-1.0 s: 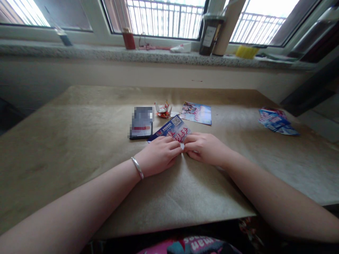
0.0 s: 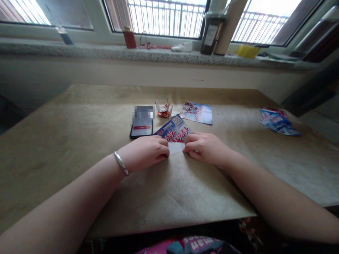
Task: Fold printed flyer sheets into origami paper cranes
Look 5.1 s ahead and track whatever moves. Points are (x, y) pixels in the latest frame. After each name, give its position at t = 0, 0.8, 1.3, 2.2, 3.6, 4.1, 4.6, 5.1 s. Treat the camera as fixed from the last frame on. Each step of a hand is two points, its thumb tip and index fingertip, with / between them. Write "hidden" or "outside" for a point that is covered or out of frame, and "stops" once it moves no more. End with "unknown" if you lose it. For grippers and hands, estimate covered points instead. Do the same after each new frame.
blue printed flyer sheet with white and orange reverse: (174, 135) (174, 136) (177, 134) (184, 145) (181, 140) (181, 138) (186, 138) (185, 138)
left hand: (166, 158)/(167, 160) (163, 158)/(163, 161) (170, 154)/(176, 150) (172, 153)/(175, 153) (170, 153)/(177, 142) (172, 150)/(176, 147) (174, 151)/(177, 149) (171, 147)/(179, 145)
right hand: (190, 150)/(186, 153) (191, 151)/(187, 154) (194, 139)/(187, 139) (192, 142)/(188, 136) (193, 153)/(184, 146) (194, 148)/(190, 151) (194, 149)/(194, 151) (190, 141)/(190, 143)

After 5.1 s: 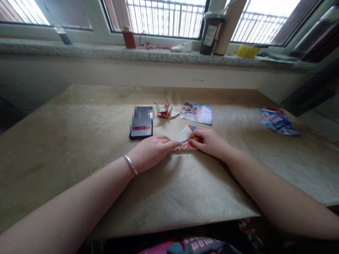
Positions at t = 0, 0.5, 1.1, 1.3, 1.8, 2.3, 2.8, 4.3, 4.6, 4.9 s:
left hand: (172, 148)/(179, 146) (174, 151)/(181, 149) (176, 160)/(182, 148) (177, 163)/(182, 148) (177, 164)/(182, 147) (172, 156)/(179, 152) stops
right hand: (191, 142)/(190, 144) (190, 140)/(191, 141) (190, 139)/(192, 140) (192, 139)/(193, 139) (192, 138)/(189, 140) (186, 149)/(183, 150) (186, 149)/(187, 146) (185, 146)/(186, 147) stops

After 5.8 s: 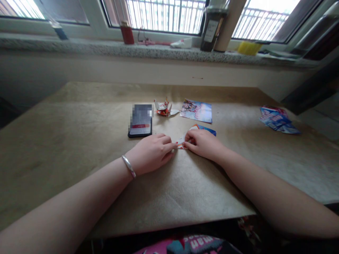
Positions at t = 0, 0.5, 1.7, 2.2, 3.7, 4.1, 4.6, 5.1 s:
left hand: (173, 153)/(176, 149) (171, 155)/(174, 151) (167, 153)/(171, 154) (168, 151)/(170, 152) (172, 156)/(177, 155) (172, 156)/(179, 155) (171, 155)/(178, 154) (171, 155)/(177, 155)
right hand: (184, 144)/(187, 144) (184, 144)/(187, 143) (185, 145)/(188, 144) (185, 144)/(188, 144) (184, 149)/(182, 149) (185, 149)/(183, 149) (184, 150)/(181, 152) (185, 149)/(184, 152)

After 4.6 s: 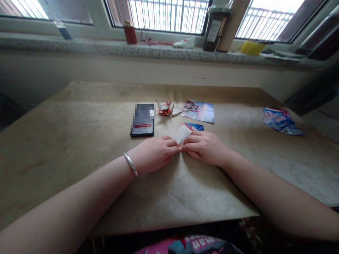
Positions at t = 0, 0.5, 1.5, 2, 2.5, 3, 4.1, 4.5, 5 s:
left hand: (173, 154)/(180, 153) (174, 154)/(179, 154) (173, 153)/(178, 154) (173, 153)/(178, 154) (173, 154)/(178, 154) (175, 148)/(181, 148) (173, 150)/(174, 151) (170, 151)/(169, 153) (166, 152)/(166, 155)
right hand: (186, 150)/(183, 152) (187, 149)/(186, 152) (200, 145)/(198, 150) (205, 145)/(202, 149) (211, 143)/(209, 148) (192, 148)/(186, 149) stops

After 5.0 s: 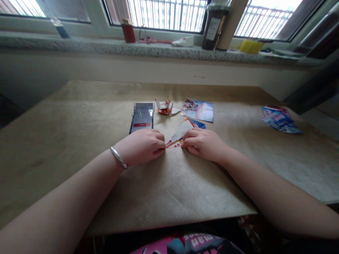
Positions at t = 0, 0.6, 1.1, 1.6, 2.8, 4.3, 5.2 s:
left hand: (164, 150)/(163, 153) (170, 148)/(177, 142) (169, 152)/(174, 146) (171, 156)/(175, 146) (170, 158)/(180, 147) (169, 150)/(178, 139) (162, 138)/(161, 140)
right hand: (188, 146)/(184, 149) (188, 146)/(181, 150) (189, 140)/(186, 141) (189, 139)/(184, 131) (197, 136)/(193, 136) (192, 149)/(182, 142) (201, 140)/(197, 143)

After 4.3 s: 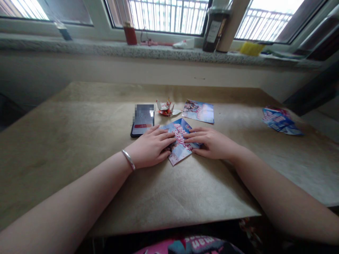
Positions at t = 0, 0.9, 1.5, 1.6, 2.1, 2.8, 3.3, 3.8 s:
blue printed flyer sheet with white and orange reverse: (180, 140) (181, 134) (180, 128) stops
left hand: (171, 151)/(179, 141) (164, 140)/(163, 142) unknown
right hand: (193, 151)/(183, 144) (202, 142)/(198, 145) (196, 135)/(193, 126) (194, 136)/(193, 123) (191, 136)/(190, 124) (200, 136)/(191, 128) (198, 133)/(193, 126) (198, 136)/(197, 136)

